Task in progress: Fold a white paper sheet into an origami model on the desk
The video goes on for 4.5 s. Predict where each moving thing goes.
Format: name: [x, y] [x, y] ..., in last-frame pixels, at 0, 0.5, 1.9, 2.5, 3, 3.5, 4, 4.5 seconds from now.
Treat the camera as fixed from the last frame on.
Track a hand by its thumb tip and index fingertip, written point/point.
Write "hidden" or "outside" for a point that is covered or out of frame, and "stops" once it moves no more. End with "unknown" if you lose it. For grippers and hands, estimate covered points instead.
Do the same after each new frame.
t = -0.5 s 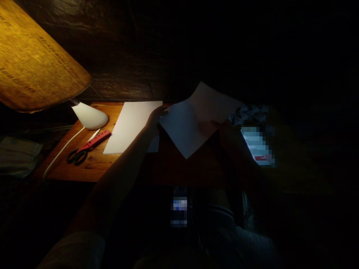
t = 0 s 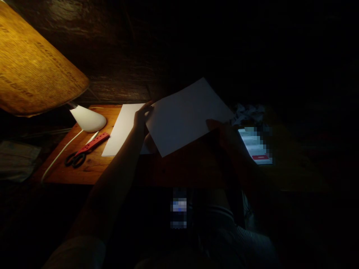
white paper sheet: [187, 117] [187, 120] [187, 120] [187, 121] [187, 121] [191, 113] [200, 105] [199, 109]

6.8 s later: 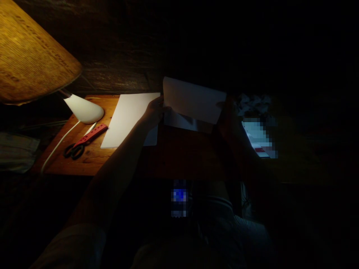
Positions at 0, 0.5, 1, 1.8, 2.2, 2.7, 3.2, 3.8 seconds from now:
left hand: [171, 107]/[171, 99] [174, 110]/[171, 101] [172, 106]/[171, 96] [176, 109]/[171, 96] stops

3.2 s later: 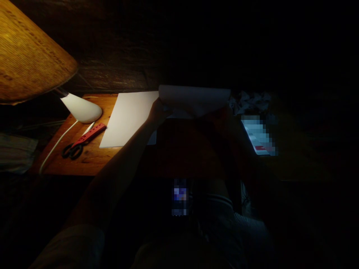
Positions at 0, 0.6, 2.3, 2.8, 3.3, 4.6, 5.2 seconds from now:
white paper sheet: [194, 101] [194, 101] [194, 103] [199, 127] [202, 139] [202, 91] [200, 91]
left hand: [177, 110]/[171, 94] [177, 110]/[170, 94] [174, 112]/[171, 100] [176, 123]/[177, 117] [181, 132]/[187, 120] [188, 106]/[187, 105] [188, 106]/[183, 110]

